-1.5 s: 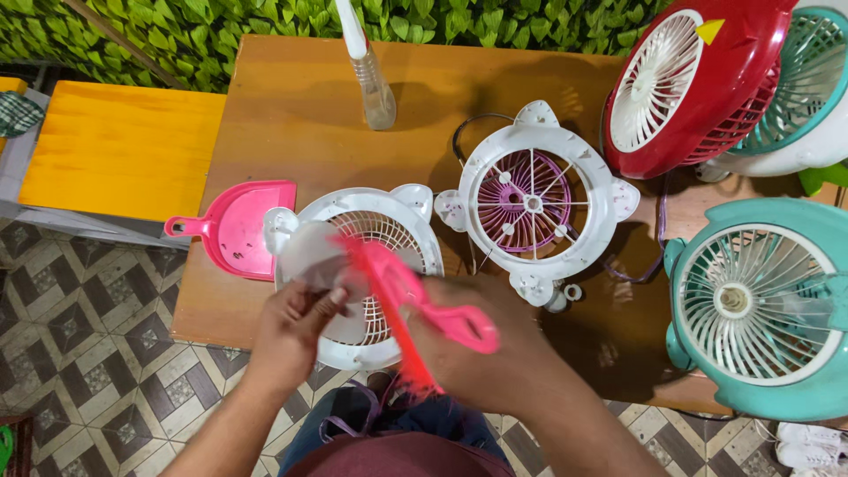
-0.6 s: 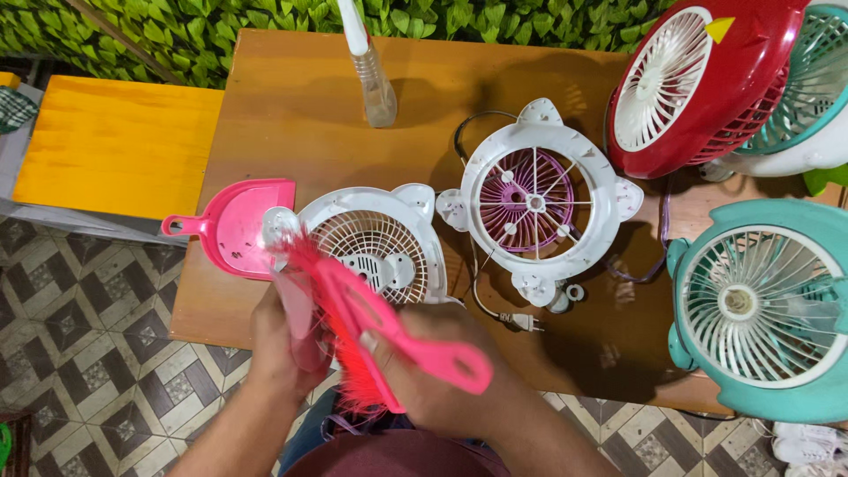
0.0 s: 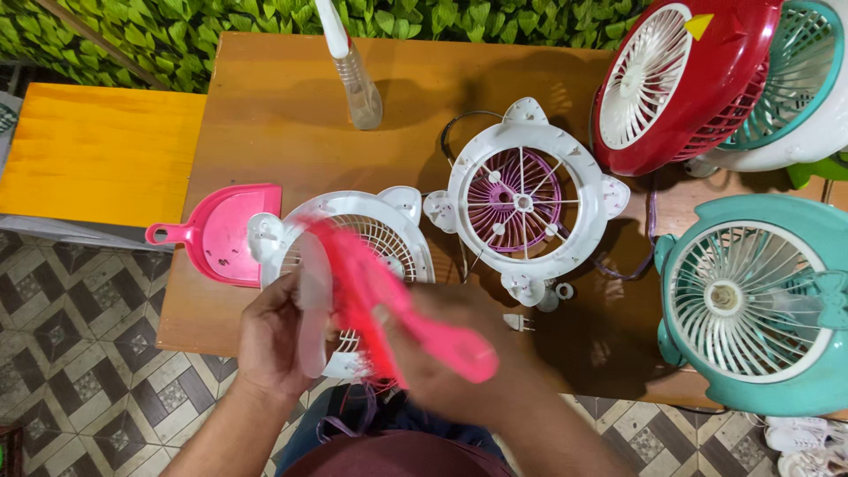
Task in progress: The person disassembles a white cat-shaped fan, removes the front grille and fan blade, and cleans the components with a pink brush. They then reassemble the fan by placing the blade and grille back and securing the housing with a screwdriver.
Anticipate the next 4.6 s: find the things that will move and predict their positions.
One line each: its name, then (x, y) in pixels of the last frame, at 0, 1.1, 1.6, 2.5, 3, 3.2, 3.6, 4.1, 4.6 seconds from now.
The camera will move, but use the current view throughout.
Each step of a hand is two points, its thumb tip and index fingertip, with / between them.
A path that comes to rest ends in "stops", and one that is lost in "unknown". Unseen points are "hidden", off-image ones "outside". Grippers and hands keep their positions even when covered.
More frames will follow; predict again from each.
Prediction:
pink hand brush: (378, 302) (355, 346) (344, 357) (367, 325) (519, 291) (480, 295) (351, 333) (319, 319) (458, 350)
translucent three-wing fan blade: (313, 302) (264, 286) (294, 275) (328, 314) (317, 300) (341, 292) (318, 259) (377, 263) (297, 252)
left hand: (289, 276)/(332, 258) (274, 257)/(314, 242) (287, 257)/(324, 247) (332, 297)/(348, 300) (301, 285)/(324, 277) (320, 276)/(340, 280) (312, 266)/(340, 272) (287, 254)/(318, 259) (253, 240)/(296, 233)
right hand: (387, 318)/(393, 331) (369, 361)/(373, 360) (377, 409)/(365, 376) (377, 330)/(392, 350) (528, 281)/(531, 271) (499, 310)/(487, 287) (365, 342)/(367, 320) (334, 323)/(336, 328) (478, 348)/(470, 326)

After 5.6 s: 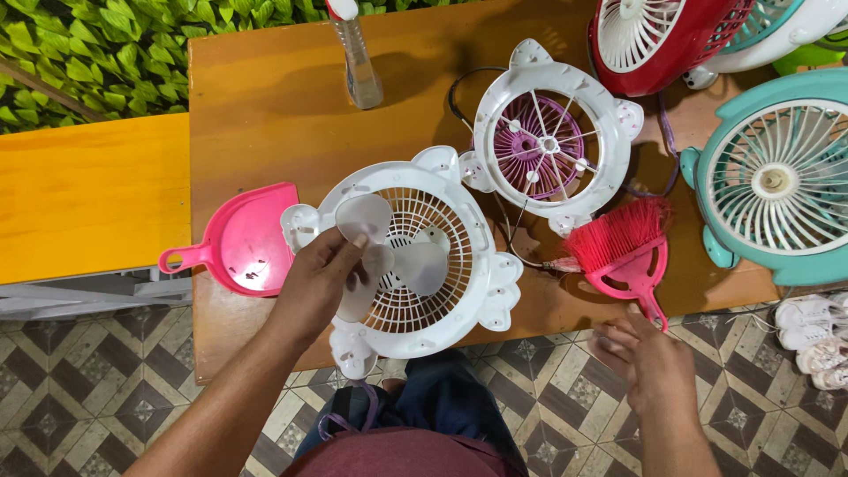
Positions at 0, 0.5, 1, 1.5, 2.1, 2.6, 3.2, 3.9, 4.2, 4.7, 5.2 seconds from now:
translucent three-wing fan blade: (379, 260) (389, 246) (399, 244) (402, 253) (402, 244) (399, 239) (398, 244) (405, 243) (410, 236) (405, 254) (406, 259)
left hand: (364, 241)/(378, 241) (387, 246)/(392, 240) (387, 257)/(388, 245) (383, 245)/(386, 259) (391, 235)/(388, 256) (396, 259)/(397, 243) (395, 261)/(392, 244) (397, 262)/(384, 245) (395, 255)/(385, 233) (373, 290)/(361, 239) (381, 295)/(355, 240)
right hand: (649, 306)/(634, 316) (402, 258)/(406, 235) (405, 262)/(410, 248) (410, 246)/(418, 257) (411, 231)/(414, 233) (405, 249)/(411, 243) (406, 255)/(412, 250) (410, 255)/(418, 252) (416, 260)/(421, 253) (424, 265)/(426, 214) (424, 270)/(444, 226)

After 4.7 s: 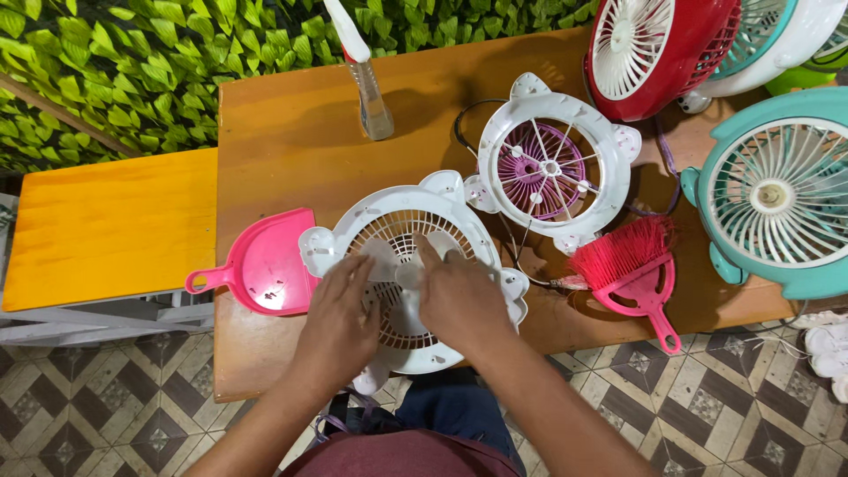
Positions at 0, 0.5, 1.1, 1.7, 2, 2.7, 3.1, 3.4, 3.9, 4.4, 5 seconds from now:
white cat-shaped spoked front frame: (550, 168) (550, 168) (550, 168) (550, 168) (550, 168) (542, 174) (540, 176) (543, 171) (558, 134) (586, 118) (397, 263)
left hand: (378, 307)/(367, 259) (385, 311)/(362, 259) (363, 308)/(340, 255) (384, 311)/(366, 261) (382, 317)/(385, 279) (367, 328)/(373, 276) (372, 323)/(374, 274) (373, 323)/(373, 272) (373, 324)/(373, 274) (375, 301)/(360, 257) (322, 283)/(352, 275)
right hand: (426, 283)/(428, 235) (424, 287)/(443, 245) (425, 302)/(436, 266) (409, 328)/(416, 315) (423, 316)/(428, 276) (604, 200)/(615, 212) (615, 203)/(612, 209) (618, 199)/(619, 204) (646, 168)/(645, 170) (692, 156)/(689, 154) (630, 272)/(640, 257)

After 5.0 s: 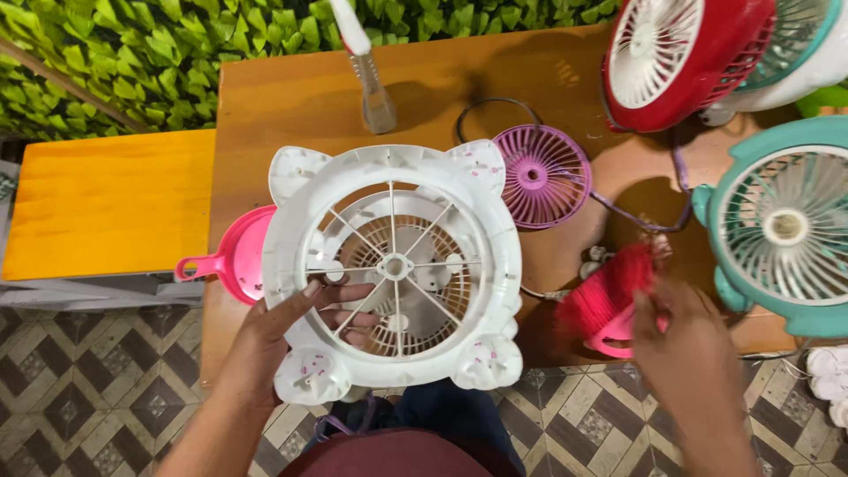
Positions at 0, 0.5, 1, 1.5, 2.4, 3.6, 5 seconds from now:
pink hand brush: (613, 307) (639, 312) (687, 306) (407, 358) (460, 371) (428, 294) (494, 405)
white cat-shaped spoked front frame: (395, 266) (378, 267) (382, 277) (411, 280) (390, 202) (408, 259) (389, 220)
left hand: (314, 285)/(347, 276) (303, 288)/(334, 281) (289, 291)/(324, 288) (306, 291)/(352, 288) (265, 234)/(336, 229) (294, 256)/(364, 268) (250, 247)/(335, 232)
right hand: (638, 294)/(652, 278) (661, 376)/(682, 347) (722, 351)/(729, 334) (448, 392)/(443, 360) (471, 378)/(487, 385) (472, 211)/(463, 211) (541, 260)/(539, 275)

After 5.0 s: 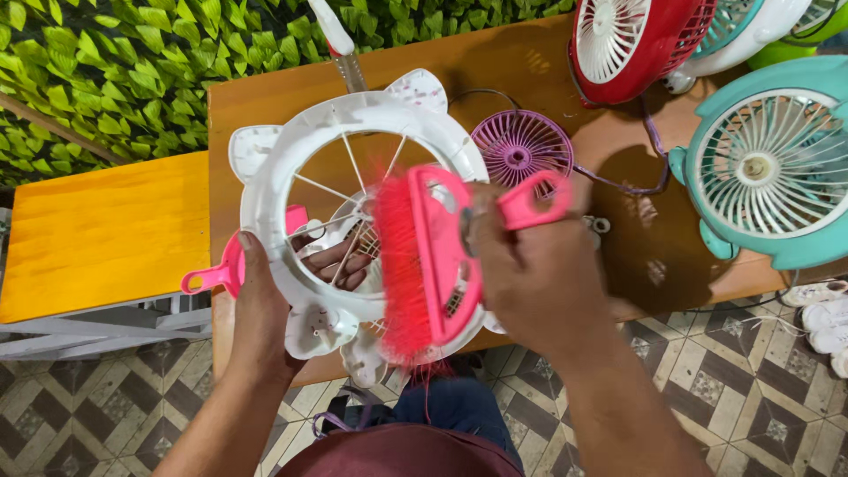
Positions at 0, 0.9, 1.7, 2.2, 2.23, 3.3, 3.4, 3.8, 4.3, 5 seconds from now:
pink hand brush: (437, 254) (493, 193) (415, 224) (442, 181) (432, 183) (448, 232) (453, 223) (420, 206) (449, 226) (384, 288)
white cat-shaped spoked front frame: (364, 208) (313, 204) (404, 260) (389, 262) (390, 264) (375, 242) (380, 236) (346, 222) (322, 203) (366, 251)
left hand: (234, 237)/(316, 226) (179, 248)/(241, 228) (362, 358)/(386, 318) (357, 366)/(393, 299) (358, 366)/(394, 300) (374, 364)/(369, 302) (362, 378)/(353, 303) (257, 240)/(291, 229) (254, 253)/(283, 231) (290, 283)/(320, 279)
right hand: (491, 198)/(494, 217) (572, 187)/(558, 198) (456, 148)/(463, 187) (478, 130)/(476, 186) (468, 131)/(469, 184) (517, 208)/(502, 215) (526, 196)/(509, 201) (489, 174)/(485, 162) (507, 208)/(501, 219) (433, 237)/(431, 233)

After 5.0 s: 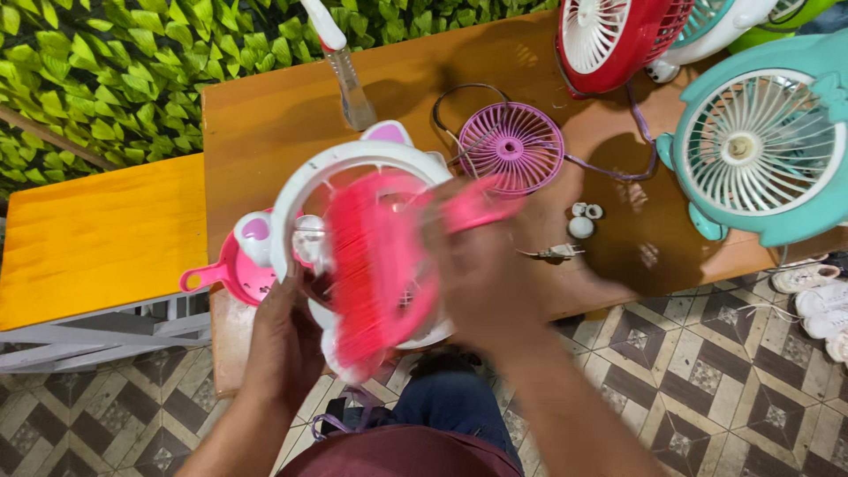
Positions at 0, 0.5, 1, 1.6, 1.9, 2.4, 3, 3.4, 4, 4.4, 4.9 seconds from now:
pink hand brush: (384, 265) (390, 213) (351, 206) (445, 220) (468, 207) (399, 183) (392, 194) (392, 222) (418, 240) (444, 159) (513, 183)
white cat-shaped spoked front frame: (364, 238) (393, 277) (397, 267) (393, 236) (400, 238) (412, 251) (399, 241) (388, 245) (352, 195) (381, 235) (362, 234)
left hand: (290, 271)/(320, 268) (300, 277)/(328, 267) (303, 275)/(334, 269) (293, 230)/(333, 253) (299, 229)/(339, 252) (303, 227)/(343, 256) (317, 240)/(335, 241) (317, 239)/(334, 238) (295, 233)/(312, 224) (306, 257)/(325, 248) (292, 256)/(325, 257)
right hand: (432, 212)/(430, 210) (413, 147)/(430, 172) (398, 167)/(412, 197) (462, 183)/(464, 199) (494, 155)/(490, 171) (446, 110)/(456, 147) (441, 127)/(455, 169) (418, 148)/(439, 181) (463, 172)/(471, 194) (470, 126)/(473, 148) (574, 140)/(565, 163)

